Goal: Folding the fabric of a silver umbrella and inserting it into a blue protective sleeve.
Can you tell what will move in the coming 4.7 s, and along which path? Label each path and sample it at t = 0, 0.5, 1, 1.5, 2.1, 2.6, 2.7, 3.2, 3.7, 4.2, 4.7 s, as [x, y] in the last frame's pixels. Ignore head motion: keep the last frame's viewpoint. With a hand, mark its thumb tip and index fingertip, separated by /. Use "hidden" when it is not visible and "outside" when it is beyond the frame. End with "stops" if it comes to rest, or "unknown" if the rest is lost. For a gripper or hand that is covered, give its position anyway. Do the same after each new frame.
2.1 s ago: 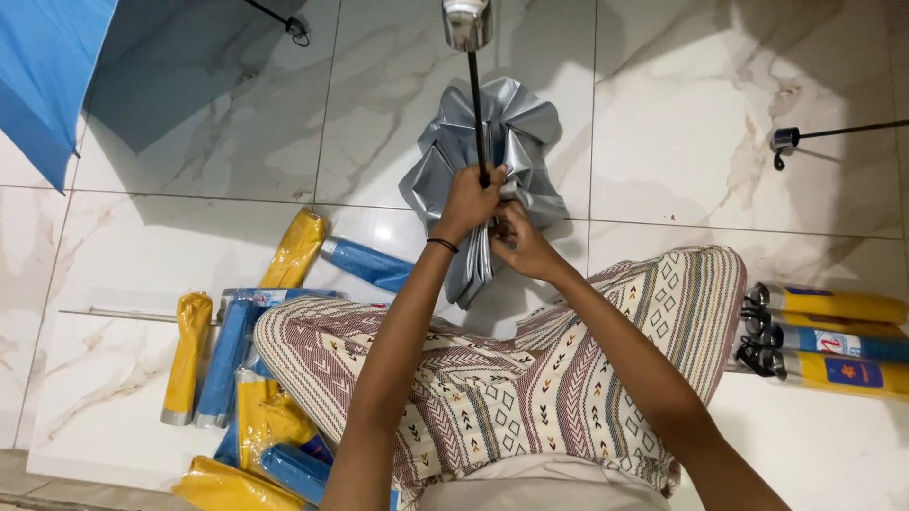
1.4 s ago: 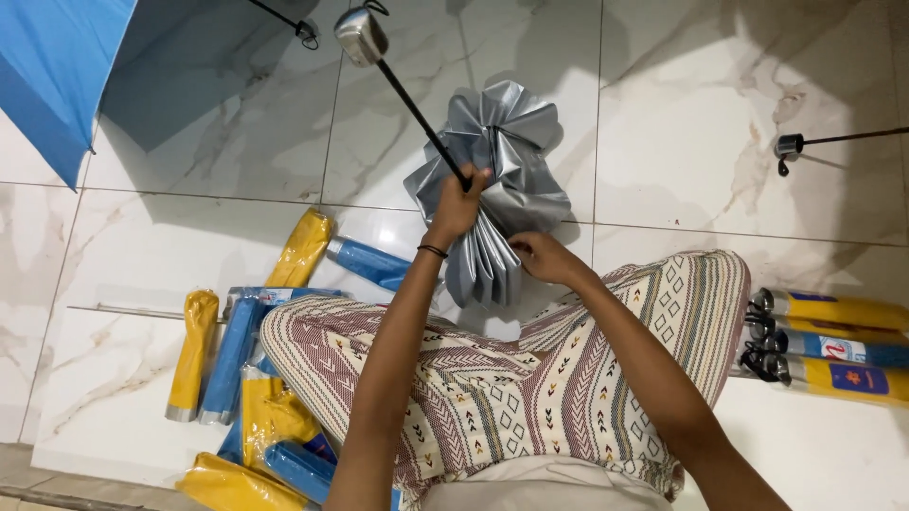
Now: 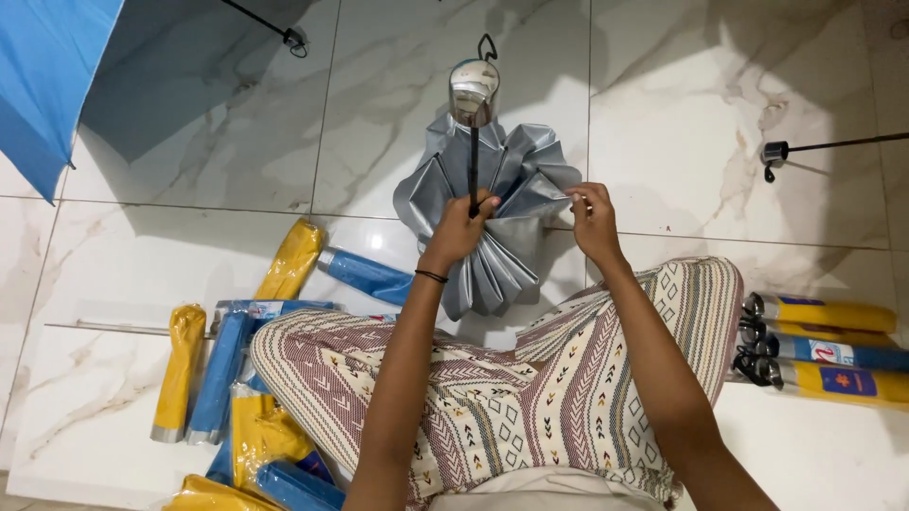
right hand: [578, 196]/[565, 190] [545, 212]/[547, 200] [565, 208]/[564, 209] [566, 200]/[565, 189] [527, 181]/[533, 146] [499, 231]/[490, 192] [500, 233]/[490, 194] [552, 227]/[546, 212] [520, 231]/[517, 232] [487, 250]/[481, 234] [515, 216]/[490, 200]

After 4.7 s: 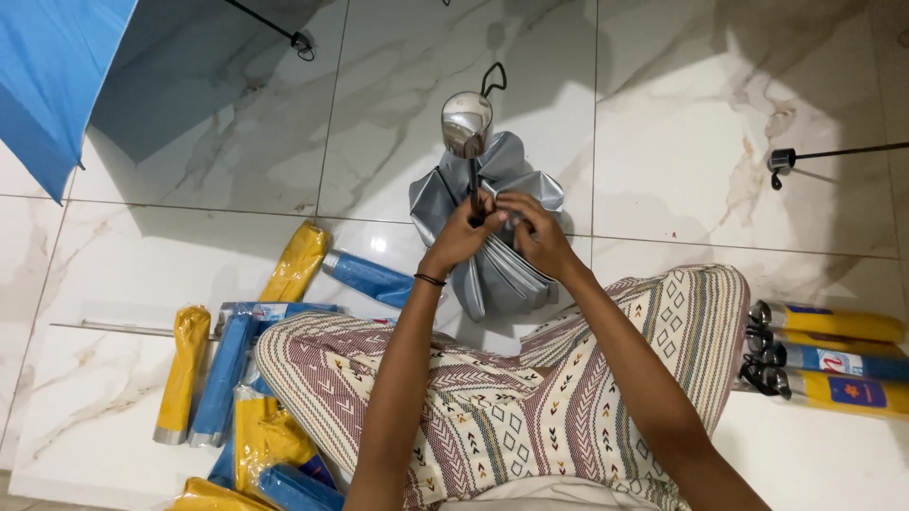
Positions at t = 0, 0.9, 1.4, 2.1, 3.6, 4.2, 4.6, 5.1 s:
left hand: [504, 210]/[490, 214] [496, 206]/[495, 215] [495, 206]/[498, 213] [499, 202]/[506, 212] [510, 208]/[508, 216] [502, 197]/[487, 201] [500, 199]/[483, 211] [492, 193]/[481, 214]
right hand: [520, 221]/[496, 205] [573, 201]/[559, 186] [546, 213]/[541, 209] [560, 207]/[543, 195] [505, 178]/[507, 155] [501, 215]/[490, 207] [525, 225]/[513, 211] [566, 210]/[564, 212]

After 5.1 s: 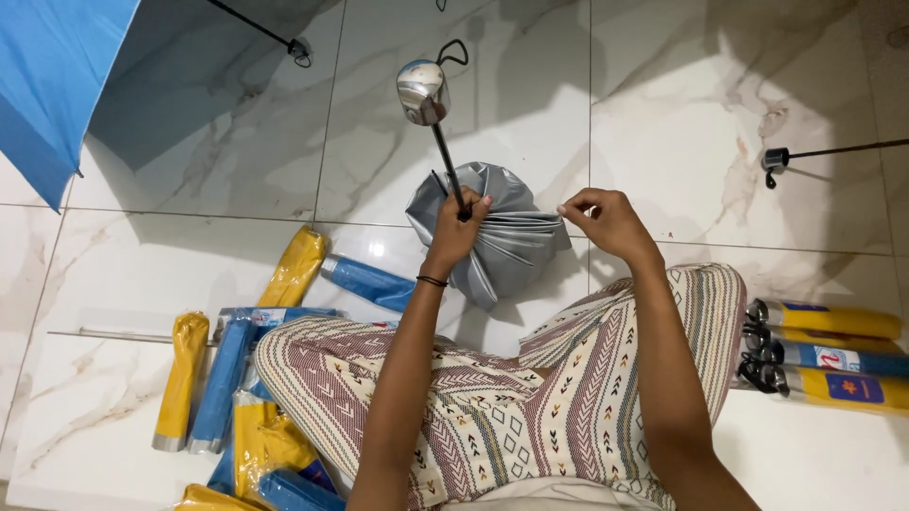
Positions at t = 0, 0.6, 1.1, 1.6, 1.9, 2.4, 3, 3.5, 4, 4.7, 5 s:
left hand: [489, 195]/[478, 216] [497, 203]/[485, 222] [497, 205]/[484, 224] [499, 209]/[483, 227] [507, 215]/[489, 227] [501, 206]/[482, 216] [481, 193]/[469, 218] [471, 188]/[466, 217] [465, 186]/[463, 214] [488, 187]/[480, 213] [496, 192]/[493, 183]
right hand: [563, 212]/[561, 213] [558, 200]/[545, 175] [555, 213]/[551, 197] [561, 214]/[564, 224] [512, 249]/[510, 235] [457, 271]/[461, 236] [484, 256]/[482, 241] [538, 229]/[529, 222] [558, 216]/[554, 214] [511, 205]/[509, 176] [488, 219]/[479, 184]

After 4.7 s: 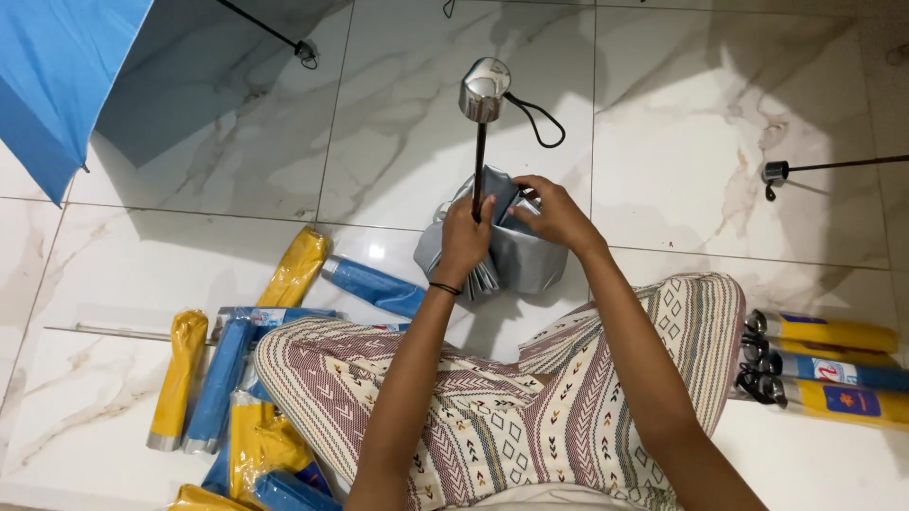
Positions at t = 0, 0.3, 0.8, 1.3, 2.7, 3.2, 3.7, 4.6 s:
left hand: [493, 192]/[484, 218] [501, 197]/[498, 188] [508, 210]/[495, 205] [488, 192]/[478, 206] [468, 197]/[471, 190] [462, 196]/[466, 189] [477, 201]/[482, 194] [494, 210]/[500, 209]
right hand: [515, 210]/[514, 181] [491, 224]/[484, 188] [494, 226]/[478, 211] [515, 232]/[503, 208] [553, 224]/[552, 218] [565, 217]/[570, 195] [554, 214]/[550, 195] [527, 252]/[516, 255]

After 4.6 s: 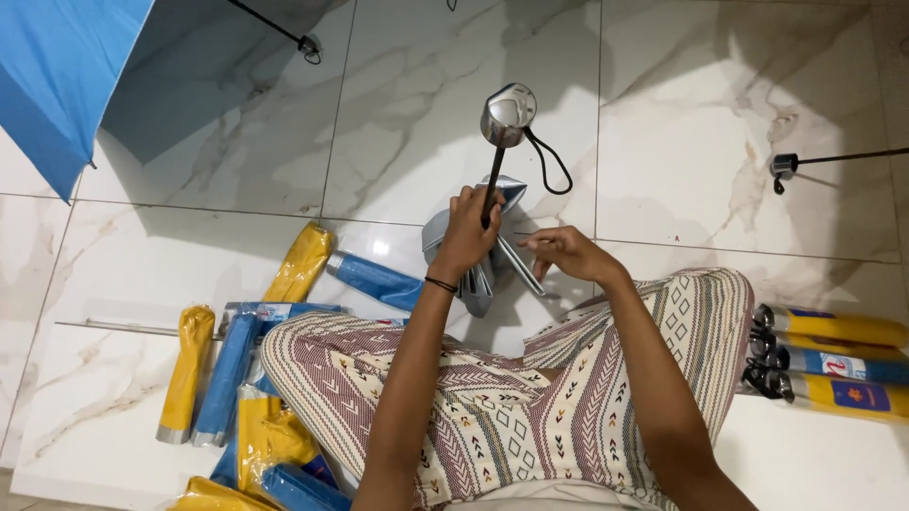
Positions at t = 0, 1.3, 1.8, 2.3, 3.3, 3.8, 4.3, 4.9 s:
silver folding umbrella: [486, 229] [475, 219] [478, 219] [489, 225] [502, 221] [508, 215] [522, 213] [517, 214]
left hand: [496, 204]/[503, 203] [483, 196]/[480, 211] [480, 199]/[483, 203] [497, 214]/[500, 212] [508, 193]/[517, 197] [510, 191]/[522, 195] [527, 191]/[535, 200] [521, 191]/[531, 200]
right hand: [531, 247]/[519, 250] [463, 284]/[467, 241] [510, 240]/[502, 220] [521, 245]/[506, 223] [573, 222]/[565, 219] [584, 221]/[579, 219] [601, 214]/[593, 208] [586, 217]/[587, 192]

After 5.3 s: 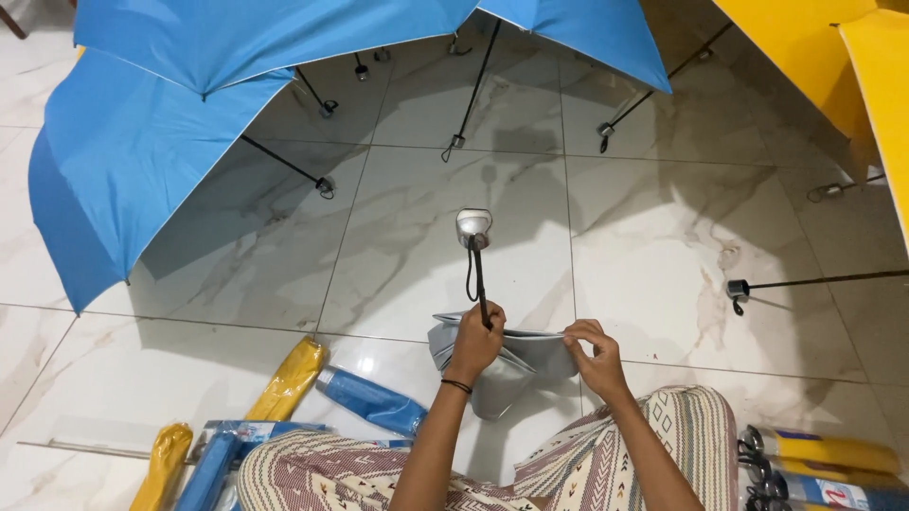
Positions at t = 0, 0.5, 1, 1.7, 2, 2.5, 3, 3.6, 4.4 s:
left hand: [494, 315]/[503, 323] [506, 315]/[514, 323] [510, 315]/[517, 324] [514, 318]/[517, 325] [511, 318]/[515, 324] [511, 319]/[512, 323] [515, 317]/[520, 325] [513, 318]/[518, 326] [509, 322]/[513, 328]
right hand: [565, 336]/[558, 338] [571, 337]/[569, 323] [588, 329]/[583, 320] [559, 347]/[558, 339] [558, 346]/[560, 343] [571, 338]/[563, 332] [589, 330]/[580, 330] [609, 331]/[600, 330] [575, 327]/[566, 321]

